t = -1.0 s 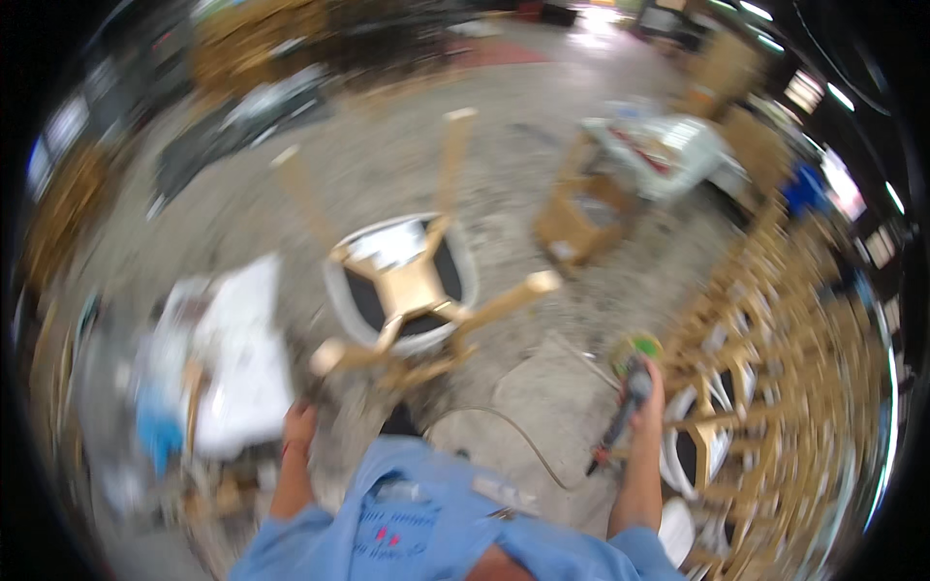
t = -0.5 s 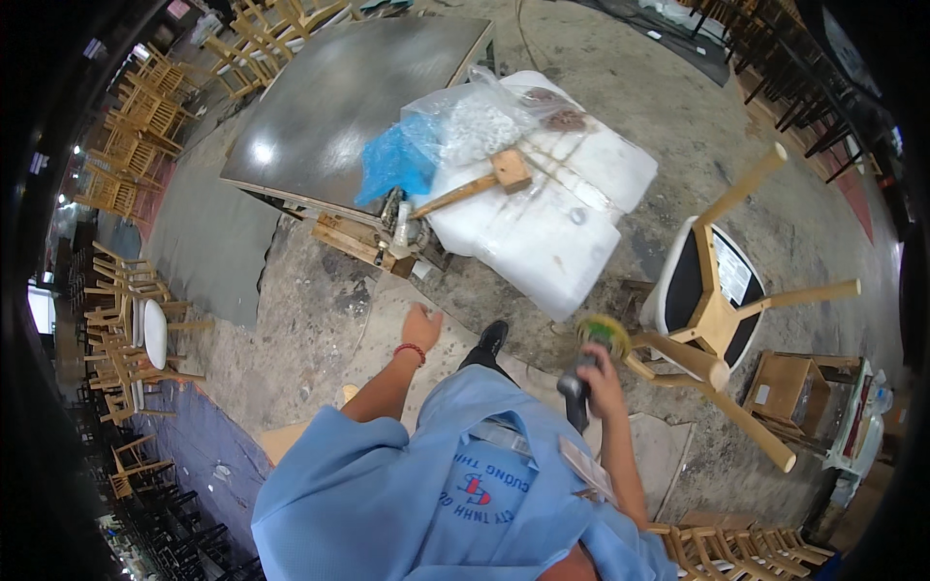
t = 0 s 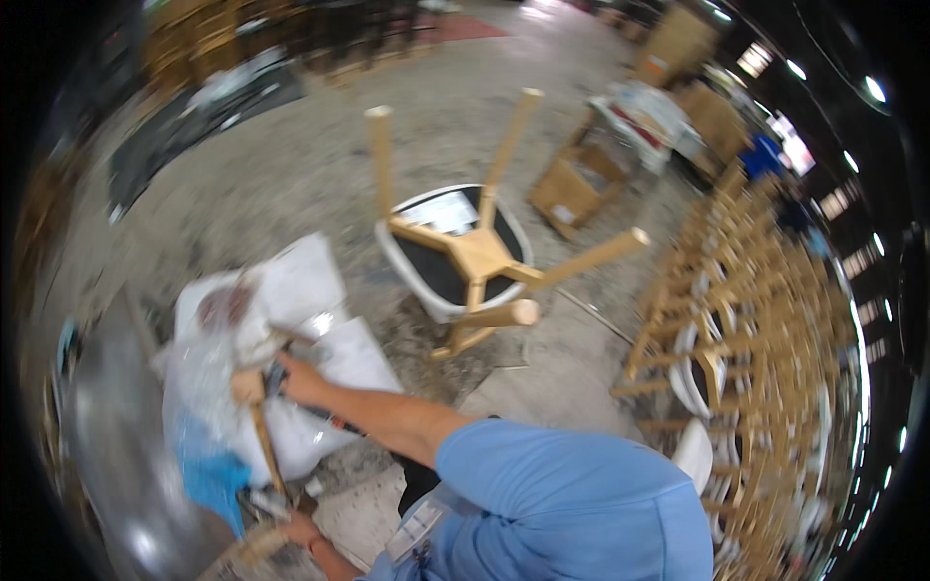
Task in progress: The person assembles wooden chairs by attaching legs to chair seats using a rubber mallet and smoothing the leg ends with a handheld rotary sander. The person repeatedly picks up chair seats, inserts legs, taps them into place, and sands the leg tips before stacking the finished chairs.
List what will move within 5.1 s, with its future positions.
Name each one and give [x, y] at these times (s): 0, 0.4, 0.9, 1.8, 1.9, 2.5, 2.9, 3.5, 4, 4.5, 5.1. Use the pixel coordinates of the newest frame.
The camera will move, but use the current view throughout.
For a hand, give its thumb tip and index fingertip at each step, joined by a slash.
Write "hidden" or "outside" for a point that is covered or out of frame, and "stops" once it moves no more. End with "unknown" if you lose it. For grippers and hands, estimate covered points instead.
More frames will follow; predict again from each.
whitish cylindrical roll: [270, 504] [332, 458] [520, 299] [551, 306] [570, 286] [650, 222] [661, 232] [627, 154] [528, 72] [536, 78] [351, 86]
left hand: [290, 482]/[271, 495] [309, 444]/[280, 444] [500, 365]/[481, 300] [522, 323]/[508, 306] [523, 324]/[510, 306] [510, 330]/[502, 313] [497, 335]/[487, 316] [500, 344]/[486, 323] [512, 346]/[493, 327] [508, 348]/[491, 331] [515, 334]/[496, 319]
right hand: [282, 383]/[276, 351] [337, 417]/[316, 400] [536, 302]/[533, 274] [537, 318]/[541, 292] [547, 300]/[556, 279] [643, 223]/[647, 219] [646, 238]/[649, 228] [611, 158]/[613, 158] [517, 75]/[525, 74] [521, 82]/[529, 83] [345, 103]/[352, 96]

